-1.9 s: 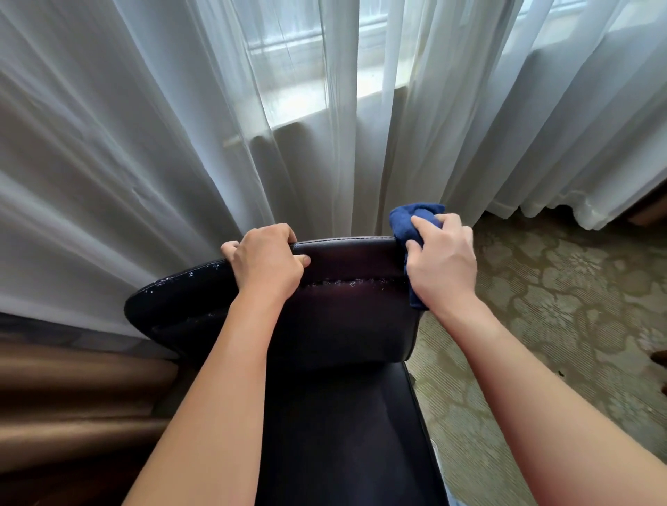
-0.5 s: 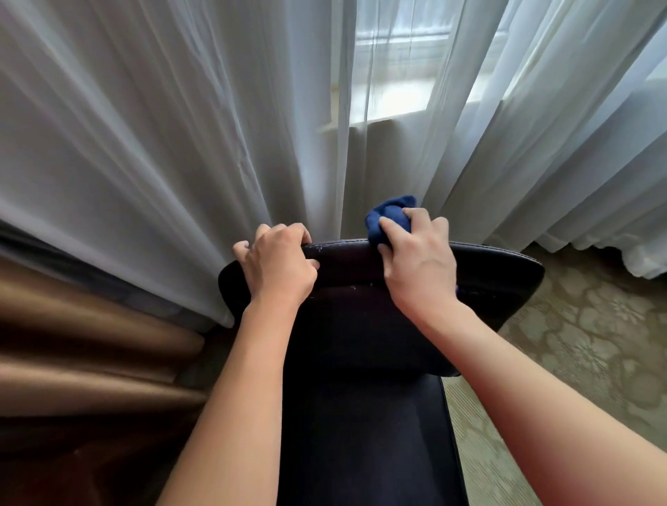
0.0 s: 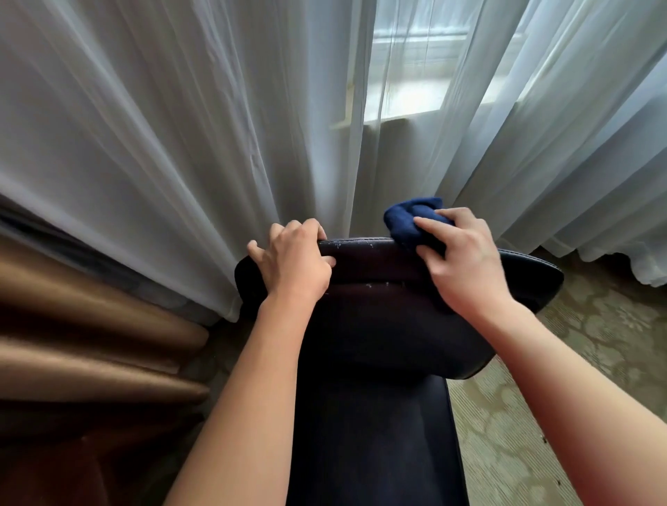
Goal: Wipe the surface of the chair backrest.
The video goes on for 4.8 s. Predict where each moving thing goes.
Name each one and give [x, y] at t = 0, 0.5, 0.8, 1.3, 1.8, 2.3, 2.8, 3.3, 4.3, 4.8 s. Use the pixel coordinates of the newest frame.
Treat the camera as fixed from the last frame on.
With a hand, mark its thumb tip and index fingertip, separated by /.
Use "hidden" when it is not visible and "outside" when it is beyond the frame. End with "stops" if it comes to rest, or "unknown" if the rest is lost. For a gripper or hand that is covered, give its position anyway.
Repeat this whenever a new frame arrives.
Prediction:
blue cleaning cloth: [415, 222] [343, 220] [383, 221] [379, 223] [305, 226] [341, 228] [273, 231] [280, 227] [302, 235] [385, 334]
left hand: [332, 255]/[321, 240] [329, 252]/[320, 233] [333, 254]/[321, 240] [273, 270]/[260, 253] [270, 269]/[259, 254] [272, 266]/[259, 255] [272, 272]/[247, 248] [251, 278]/[244, 267] [250, 279]/[230, 269] [345, 310]/[355, 263]
right hand: [423, 248]/[419, 220] [349, 246]/[346, 227] [388, 252]/[383, 224] [383, 250]/[380, 220] [313, 252]/[306, 239] [355, 259]/[345, 228] [286, 252]/[275, 226] [289, 249]/[281, 232] [319, 263]/[304, 237] [375, 303]/[362, 269]

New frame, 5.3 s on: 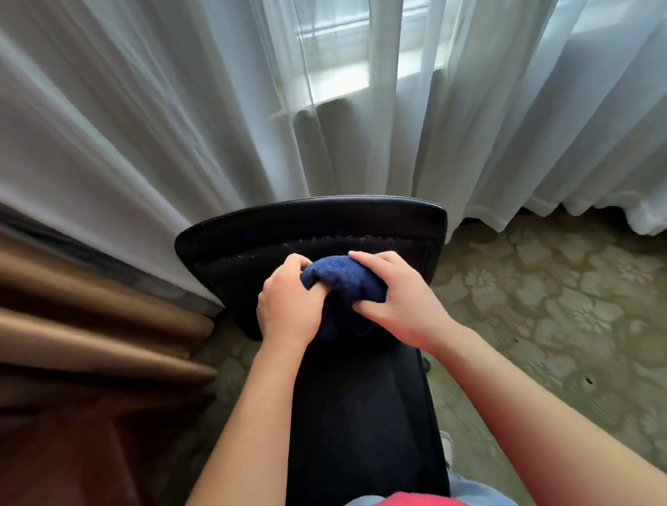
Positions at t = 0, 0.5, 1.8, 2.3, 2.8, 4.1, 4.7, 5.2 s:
blue cleaning cloth: [342, 289] [380, 309] [418, 260] [362, 252] [398, 256] [336, 247] [330, 255] [292, 249]
left hand: [323, 276]/[312, 271] [365, 322]/[368, 321] [304, 224]/[302, 196] [298, 224]/[296, 197] [289, 225]/[282, 198] [261, 227]/[251, 205] [234, 239]/[225, 210] [231, 239]/[221, 217]
right hand: [353, 306]/[348, 251] [379, 351]/[383, 275] [408, 261]/[442, 242] [358, 259]/[373, 239] [393, 258]/[420, 234] [329, 252]/[353, 223] [323, 267]/[341, 231] [283, 262]/[296, 234]

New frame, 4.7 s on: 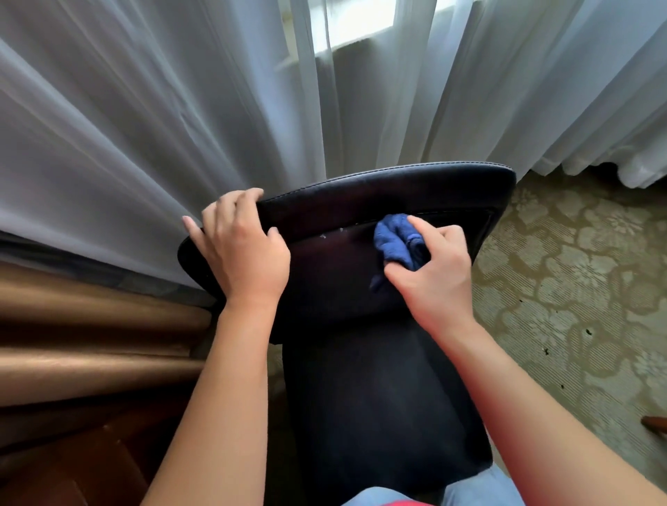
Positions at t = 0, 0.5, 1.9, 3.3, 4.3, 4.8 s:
blue cleaning cloth: [399, 243] [347, 238] [320, 274] [248, 276] [207, 290] [193, 321]
left hand: [271, 231]/[257, 194] [264, 231]/[250, 203] [195, 267]/[180, 241] [182, 266]/[182, 250] [171, 280]/[180, 249] [164, 284]/[181, 254]
right hand: [391, 259]/[410, 213] [337, 256]/[349, 219] [309, 288]/[325, 246] [243, 287]/[247, 257] [205, 303]/[206, 276] [192, 329]/[189, 301]

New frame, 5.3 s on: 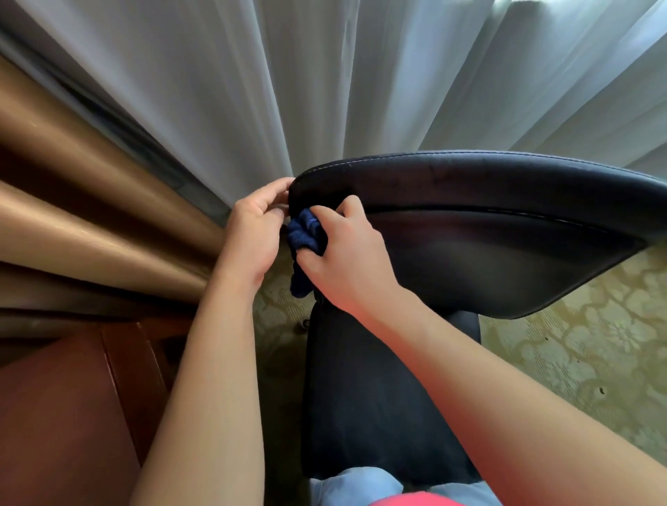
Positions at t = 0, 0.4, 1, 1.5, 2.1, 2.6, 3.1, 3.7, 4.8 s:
blue cleaning cloth: [305, 244] [326, 270] [463, 328] outside outside outside [630, 304] [599, 280] [621, 269]
left hand: [277, 213]/[305, 183] [288, 248]/[301, 212] [411, 341]/[440, 307] outside/[651, 333] outside outside [625, 232]/[631, 182] [609, 212]/[613, 165] [604, 205]/[605, 164]
right hand: [303, 244]/[314, 227] [322, 276]/[317, 247] [493, 315]/[504, 265] outside outside outside [645, 275]/[660, 269] [640, 248]/[632, 239] [611, 235]/[595, 230]

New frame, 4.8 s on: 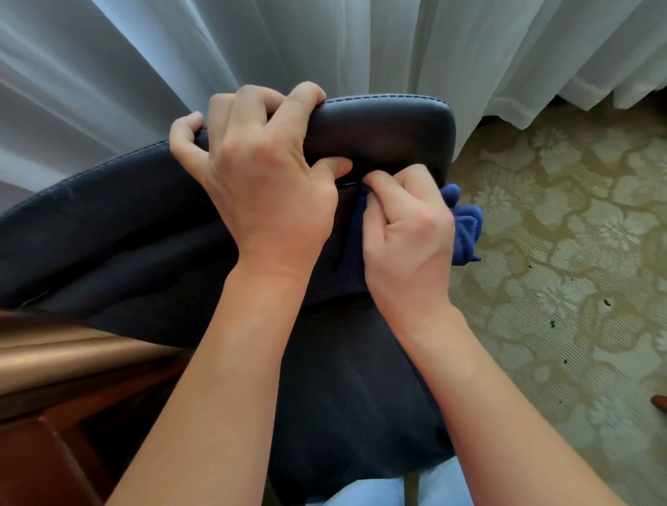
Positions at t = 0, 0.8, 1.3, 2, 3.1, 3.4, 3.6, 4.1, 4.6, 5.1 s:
blue cleaning cloth: [412, 227] [381, 242] [410, 240] [363, 243] [346, 252] [332, 246] [350, 239] [308, 243] [314, 249] [349, 249]
left hand: [348, 155]/[313, 101] [346, 154]/[311, 99] [343, 153]/[309, 97] [305, 166]/[272, 96] [277, 171]/[228, 119] [276, 157]/[233, 116] [275, 156]/[233, 113] [271, 153]/[235, 106] [268, 151]/[233, 106] [266, 148]/[235, 110]
right hand: [380, 189]/[368, 186] [398, 196]/[395, 177] [340, 203]/[328, 193] [385, 193]/[370, 186] [365, 197]/[349, 185] [344, 196]/[327, 189] [313, 201]/[300, 190] [343, 185]/[341, 166] [340, 191]/[330, 187] [278, 213]/[269, 216]

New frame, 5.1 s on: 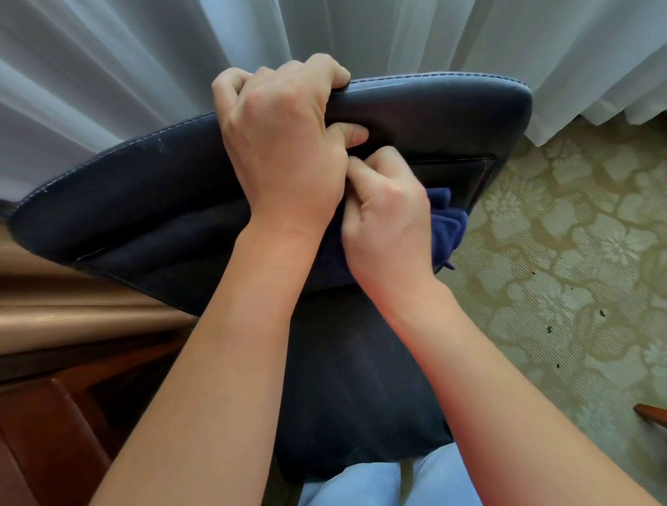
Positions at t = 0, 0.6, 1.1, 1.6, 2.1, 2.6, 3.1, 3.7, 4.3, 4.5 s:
blue cleaning cloth: [425, 228] [377, 236] [323, 241] [355, 237] [389, 231] [349, 240] [351, 239] [300, 254] [283, 268] [208, 287]
left hand: [363, 121]/[341, 80] [315, 154]/[280, 95] [307, 128]/[283, 104] [288, 145]/[250, 101] [283, 132]/[253, 106] [257, 150]/[220, 110] [243, 142]/[220, 123] [193, 173]/[150, 144] [162, 175]/[128, 132] [109, 228]/[45, 171]
right hand: [358, 188]/[347, 190] [403, 178]/[392, 173] [321, 188]/[305, 179] [376, 180]/[366, 181] [316, 189]/[303, 181] [365, 184]/[355, 184] [269, 218]/[257, 214] [306, 197]/[294, 187] [202, 254]/[187, 251] [223, 233]/[211, 218]

